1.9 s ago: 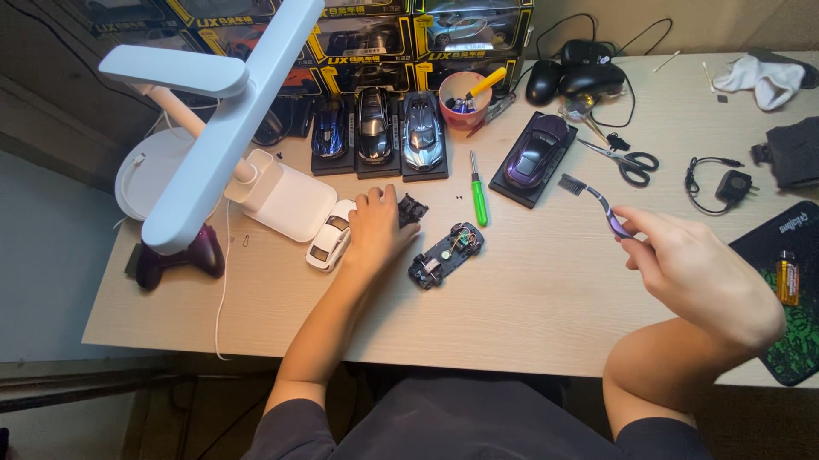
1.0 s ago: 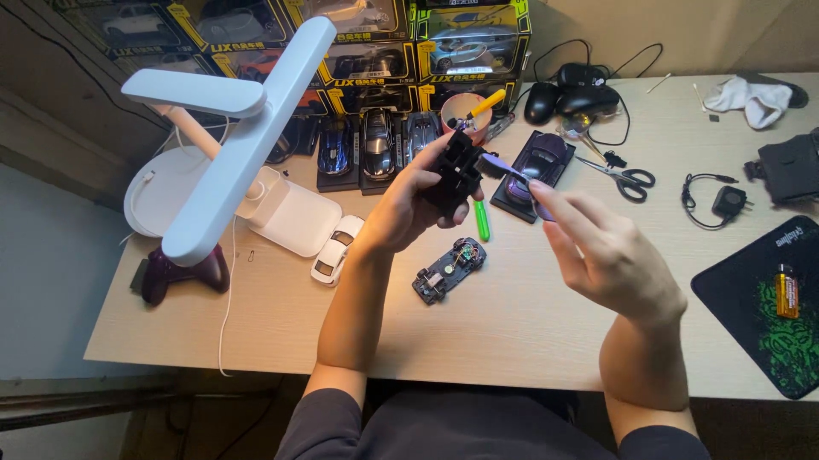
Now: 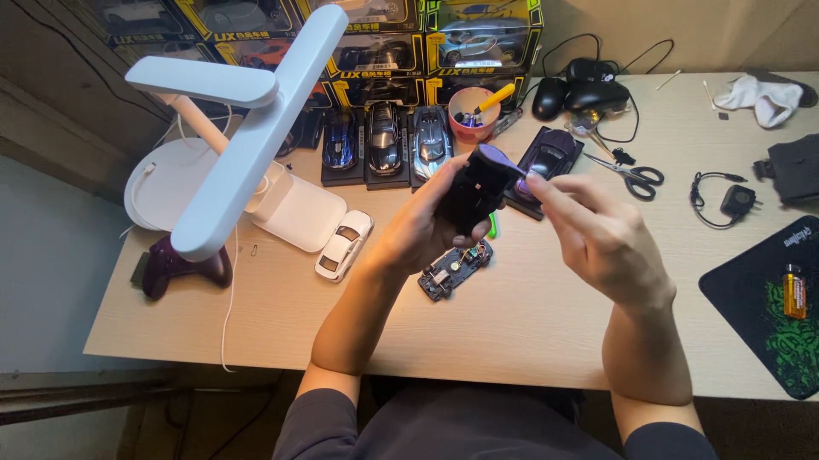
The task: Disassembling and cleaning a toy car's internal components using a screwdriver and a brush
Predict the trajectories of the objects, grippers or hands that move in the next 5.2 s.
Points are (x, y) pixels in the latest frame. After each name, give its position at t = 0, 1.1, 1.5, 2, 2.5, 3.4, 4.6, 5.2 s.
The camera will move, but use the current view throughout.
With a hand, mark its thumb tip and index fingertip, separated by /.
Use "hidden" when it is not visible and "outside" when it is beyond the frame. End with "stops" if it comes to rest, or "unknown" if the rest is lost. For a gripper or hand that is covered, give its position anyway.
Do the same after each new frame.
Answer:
purple toothbrush: (527, 181) (529, 197) (524, 200) (546, 175) (523, 199) (489, 211) (498, 202) (496, 204)
black toy car interior piece: (475, 190) (464, 181) (461, 182) (462, 181) (462, 181) (417, 162) (414, 168) (420, 165)
left hand: (451, 163)/(491, 163) (442, 154)/(477, 161) (439, 155)/(474, 154) (436, 156)/(471, 153) (441, 153)/(475, 158) (384, 158)/(419, 144) (394, 160)/(419, 143) (412, 157)/(431, 149)
right hand: (547, 205)/(532, 177) (550, 220)/(529, 196) (548, 224)/(525, 200) (566, 202)/(552, 173) (548, 228)/(526, 203) (520, 223)/(490, 212) (518, 229)/(495, 216) (513, 230)/(487, 214)

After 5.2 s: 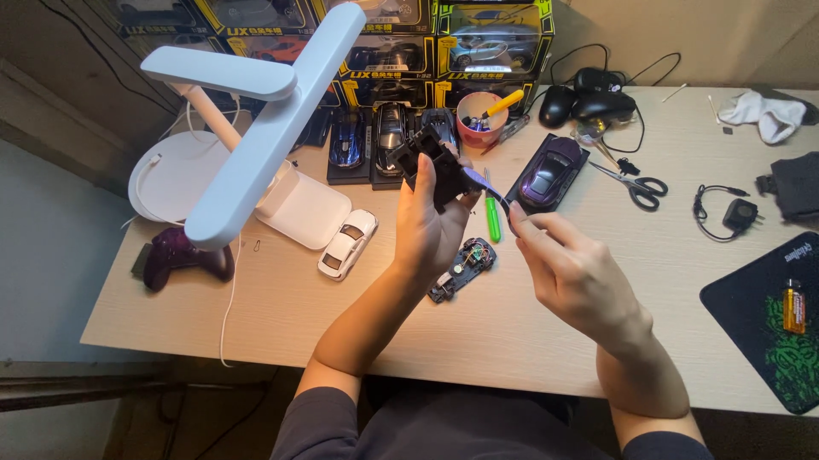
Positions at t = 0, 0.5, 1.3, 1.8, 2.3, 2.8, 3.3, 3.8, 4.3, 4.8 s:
purple toothbrush: (507, 208) (525, 201) (490, 226) (487, 225) (492, 224) (499, 225) (503, 226) (513, 232) (652, 221) (618, 229)
black toy car interior piece: (431, 167) (429, 160) (434, 165) (441, 165) (442, 167) (438, 166) (439, 163) (435, 166) (396, 149) (414, 243)
left hand: (424, 159)/(443, 152) (390, 153)/(442, 139) (403, 162)/(441, 144) (409, 164)/(443, 147) (408, 168)/(446, 152) (403, 161)/(442, 146) (406, 159)/(444, 146) (401, 156)/(441, 141) (397, 172)/(397, 134) (428, 254)/(403, 238)
right hand: (523, 235)/(498, 218) (542, 231)/(522, 211) (511, 249)/(487, 236) (508, 247)/(483, 230) (513, 248)/(488, 230) (523, 248)/(499, 238) (532, 250)/(503, 230) (540, 264)/(519, 233) (665, 239)/(656, 218) (622, 241)/(620, 240)

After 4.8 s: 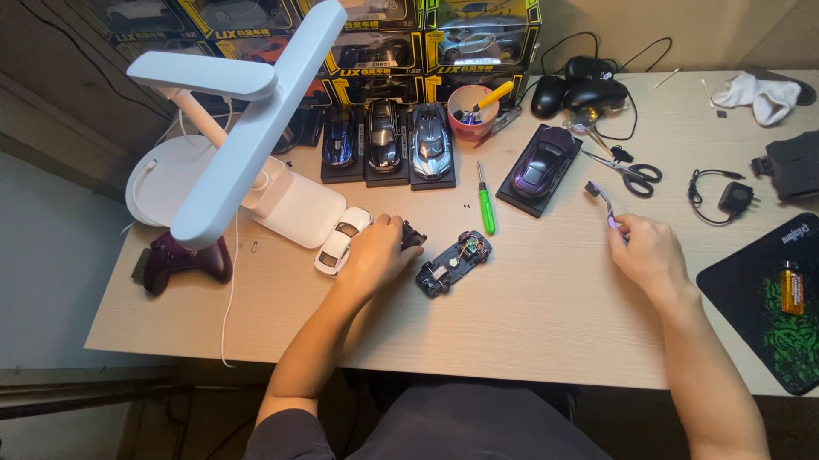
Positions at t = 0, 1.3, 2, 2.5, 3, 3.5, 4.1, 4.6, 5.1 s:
purple toothbrush: (610, 217) (596, 212) stops
white toy car body: (342, 240) (342, 240) (348, 235) (358, 239) (379, 217) (361, 219) (364, 227) (370, 223) (358, 231)
left hand: (421, 248)/(396, 234) (421, 249)/(401, 220) (359, 253)/(336, 228) (371, 256)/(343, 230) (387, 217)/(382, 195) (376, 239)/(357, 204) (368, 246)/(354, 214) (389, 222)/(371, 198) (412, 252)/(404, 232)
right hand: (615, 229)/(614, 228) (580, 221)/(577, 220) (549, 242)/(547, 243) (550, 243)/(546, 244) (550, 243)/(547, 244) stops

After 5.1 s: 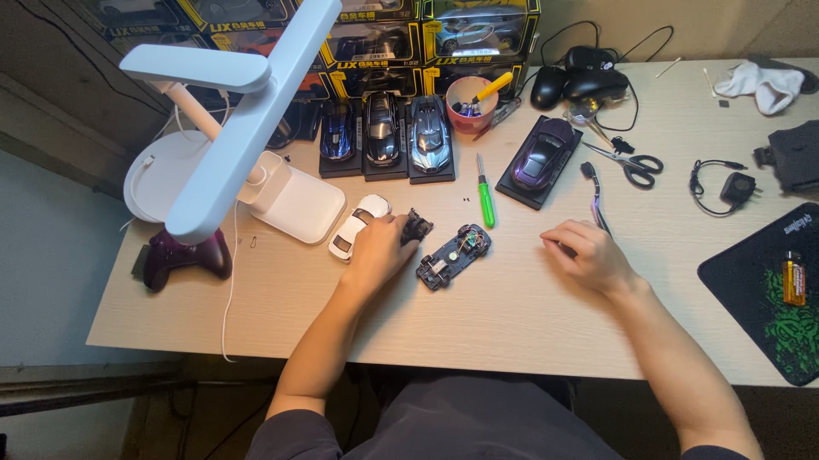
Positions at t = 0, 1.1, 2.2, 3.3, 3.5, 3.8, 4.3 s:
black toy car interior piece: (413, 229) (411, 231) (484, 217) (476, 242) stops
toy car chassis with wiring: (453, 257) (453, 257) (459, 249) stops
left hand: (412, 246)/(404, 225) (403, 226)/(406, 225) (475, 255)/(445, 204) (441, 269)/(439, 204) (447, 275)/(442, 208) (451, 268)/(447, 211) (448, 266)/(451, 218)
right hand: (546, 240)/(543, 239) (546, 240)/(543, 239) (494, 238)/(498, 212) (486, 258)/(481, 236) (482, 261)/(476, 239) (487, 257)/(479, 242) (490, 261)/(480, 251)

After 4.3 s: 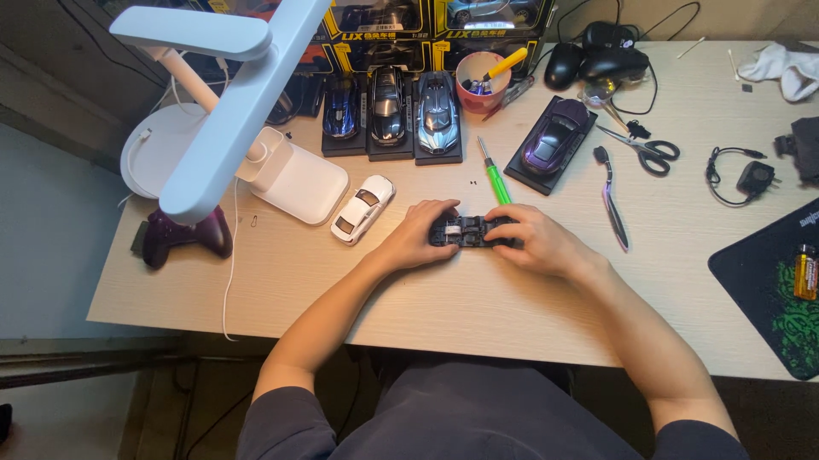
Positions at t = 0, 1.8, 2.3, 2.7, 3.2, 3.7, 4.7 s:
black toy car interior piece: (480, 231) (475, 223) (475, 226) (476, 224) (478, 228) (477, 230) (485, 207)
toy car chassis with wiring: (470, 231) (473, 227) (474, 229) (475, 229) (474, 230) (473, 232) (468, 210)
left hand: (454, 252)/(458, 203) (464, 245)/(461, 209) (463, 244)/(462, 209) (463, 244)/(462, 209) (466, 246)/(463, 210) (471, 260)/(463, 203) (455, 226)/(445, 189)

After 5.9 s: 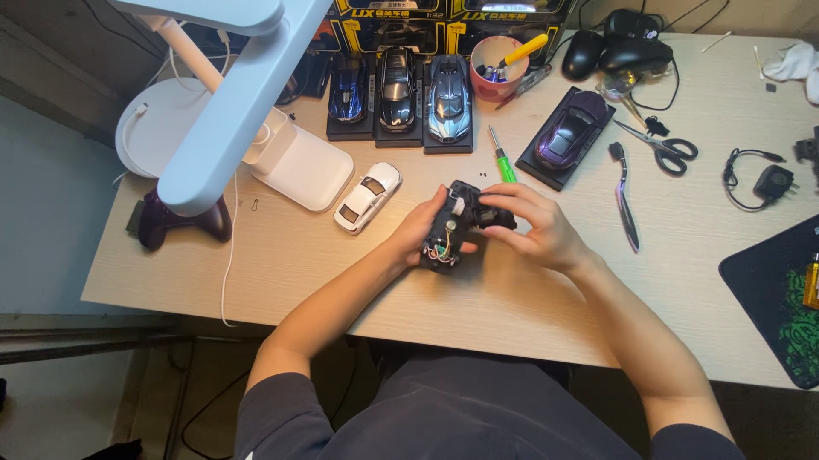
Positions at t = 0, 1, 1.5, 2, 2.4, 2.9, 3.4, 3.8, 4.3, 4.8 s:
black toy car interior piece: (490, 213) (461, 245) (462, 245) (473, 231) (476, 233) (479, 228) (480, 221) (481, 215) (489, 207) (486, 207)
toy car chassis with wiring: (449, 227) (447, 259) (448, 261) (458, 250) (464, 253) (467, 246) (468, 241) (470, 236) (475, 225) (472, 225)
left hand: (447, 186)/(472, 203) (456, 201)/(491, 244) (455, 201)/(488, 247) (465, 212)/(491, 225) (475, 230)/(493, 239) (476, 227)/(485, 241) (481, 240)/(483, 238) (476, 237)/(483, 231) (472, 226)/(474, 225) (466, 220)/(469, 222)
right hand: (485, 229)/(482, 200) (472, 262)/(458, 250) (475, 263)/(462, 252) (483, 254)/(469, 217) (489, 218)/(478, 215) (494, 217)/(487, 214) (484, 234)/(485, 204) (488, 230)/(491, 193) (492, 221)/(498, 192) (488, 222)/(486, 219)

